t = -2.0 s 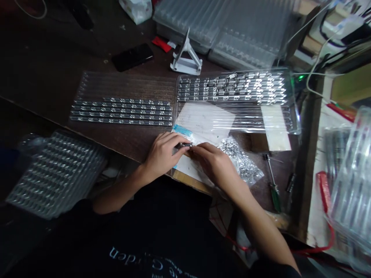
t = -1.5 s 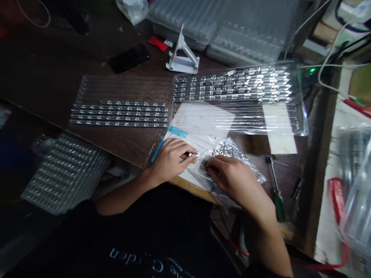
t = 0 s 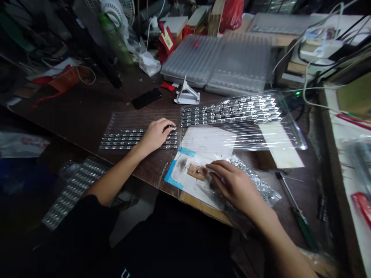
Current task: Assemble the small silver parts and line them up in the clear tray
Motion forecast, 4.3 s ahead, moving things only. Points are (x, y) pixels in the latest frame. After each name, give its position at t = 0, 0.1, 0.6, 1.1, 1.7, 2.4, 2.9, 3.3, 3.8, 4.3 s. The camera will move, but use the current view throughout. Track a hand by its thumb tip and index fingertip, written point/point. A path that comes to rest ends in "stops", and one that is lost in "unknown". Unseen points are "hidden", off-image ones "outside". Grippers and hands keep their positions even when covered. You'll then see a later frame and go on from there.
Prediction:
small silver part: hidden hidden hidden hidden (194, 160) (193, 171) (188, 165) (189, 165) (190, 166) (193, 172)
left hand: (173, 127)/(176, 127) (172, 128)/(175, 127) (173, 126)/(178, 126) (190, 123)/(189, 122) (193, 158)/(195, 159) (194, 171)/(195, 171) (190, 165)/(191, 165) (190, 166)/(191, 165) (192, 167)/(191, 165) (196, 173)/(195, 172)
right hand: (212, 173)/(205, 167) (219, 172)/(212, 169) (225, 185)/(220, 185) (228, 182)/(226, 186) (226, 175)/(219, 176) (209, 176)/(201, 176) (202, 173)/(195, 172) (197, 178)/(190, 174) (202, 176)/(203, 175) (210, 172)/(204, 171)

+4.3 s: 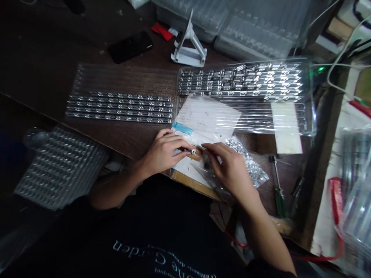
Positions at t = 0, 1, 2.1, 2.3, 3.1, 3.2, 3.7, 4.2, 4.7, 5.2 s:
small silver part: (190, 151) (187, 144) (199, 150) (190, 149) (166, 93) (166, 91) (169, 96) hidden hidden hidden
left hand: (192, 152)/(192, 150) (191, 145)/(189, 145) (202, 151)/(197, 151) (192, 150)/(191, 138) (169, 93)/(172, 94) (168, 93)/(170, 94) (171, 96)/(172, 97) (169, 95)/(171, 95) (169, 93)/(172, 93) (277, 100)/(276, 95)
right hand: (208, 152)/(202, 150) (206, 156)/(200, 153) (217, 150)/(209, 149) (201, 153)/(191, 151) (214, 155)/(205, 146) (221, 155)/(213, 146) (227, 164)/(220, 162) (225, 169)/(222, 165) (232, 169)/(224, 173) (228, 166)/(218, 168)

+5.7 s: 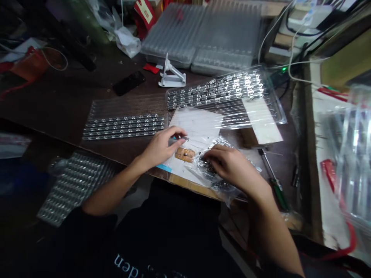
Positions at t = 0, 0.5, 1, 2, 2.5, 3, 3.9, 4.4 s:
small silver part: (183, 137) (181, 152) (182, 155) (189, 154) (189, 154) (174, 149) (157, 113) hidden
left hand: (185, 138)/(187, 137) (181, 153)/(182, 152) (183, 155)/(184, 154) (190, 156)/(189, 154) (190, 156)/(189, 155) (178, 150)/(177, 143) (159, 112)/(160, 113) (159, 112)/(159, 113)
right hand: (210, 157)/(202, 158) (201, 156)/(200, 158) (196, 151)/(190, 151) (198, 159)/(198, 161) (201, 159)/(200, 161) (187, 155)/(182, 155) (189, 157)/(182, 158) (194, 157)/(187, 154)

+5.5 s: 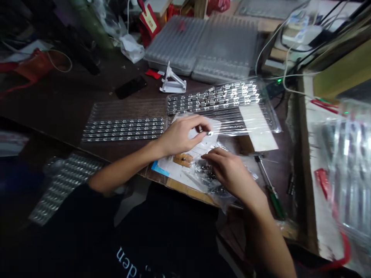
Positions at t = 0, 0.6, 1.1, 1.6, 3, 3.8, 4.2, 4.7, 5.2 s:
small silver part: (207, 132) (180, 158) (173, 153) (186, 159) (163, 140) (153, 110) (152, 112) (150, 115) (150, 115)
small silver part: hidden hidden hidden hidden hidden hidden hidden (172, 127) (178, 153)
left hand: (207, 133)/(211, 132) (180, 158)/(183, 157) (173, 154)/(175, 153) (189, 160)/(186, 159) (164, 141)/(164, 136) (152, 112)/(158, 111) (169, 112)/(170, 110) (174, 128)/(174, 126) (179, 155)/(183, 150)
right hand: (211, 160)/(200, 158) (198, 158)/(191, 158) (185, 161)/(179, 160) (195, 163)/(197, 162) (187, 162)/(178, 161) unknown

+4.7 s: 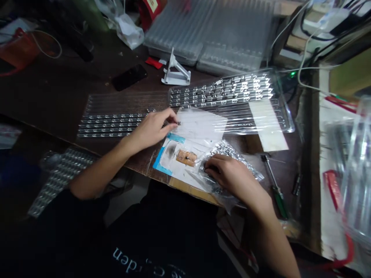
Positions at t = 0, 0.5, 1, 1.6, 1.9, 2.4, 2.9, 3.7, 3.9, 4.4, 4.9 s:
small silver part: (176, 124) (182, 152) (181, 156) (183, 156) (182, 154) (183, 158) (177, 154) (193, 158) stops
left hand: (178, 125)/(178, 122) (183, 154)/(187, 149) (184, 158)/(184, 154) (189, 159)/(187, 156) (187, 156)/(185, 155) (189, 160)/(188, 157) (181, 154)/(182, 152) (199, 162)/(192, 159) (199, 161)/(193, 159) (197, 159)/(191, 158) (195, 158)/(190, 159)
right hand: (208, 167)/(207, 170) (207, 167)/(205, 170) (205, 167)/(203, 166) (206, 163)/(204, 164) (204, 163)/(203, 165) (199, 158)/(192, 157) (190, 159)/(184, 157) (209, 166)/(206, 169) (212, 163)/(208, 164) (210, 161)/(205, 161) (210, 157)/(204, 157)

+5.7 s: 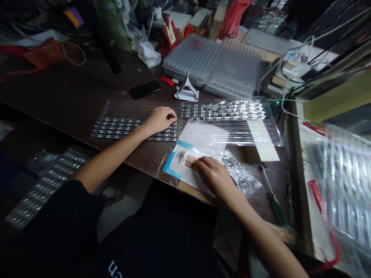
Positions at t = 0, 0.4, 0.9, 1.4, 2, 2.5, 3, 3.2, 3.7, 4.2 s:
clear plastic bag of small metal parts: (237, 173) (237, 173) (229, 174) (231, 178) (231, 179) (232, 176) (233, 178) stops
left hand: (175, 118)/(176, 119) (176, 125)/(178, 126) (179, 155)/(181, 156) (180, 156)/(181, 157) (183, 159)/(185, 159) (215, 183)/(224, 186) (214, 185)/(220, 187) (211, 183)/(215, 180) (191, 149)/(194, 149) (197, 119)/(196, 118)
right hand: (198, 166)/(192, 166) (199, 166)/(193, 166) (221, 172)/(216, 165) (247, 175)/(245, 176) (244, 184)/(240, 185) (251, 180)/(250, 176) (226, 159)/(219, 152) (219, 161)/(210, 155) (225, 172)/(221, 168) (226, 169)/(218, 171)

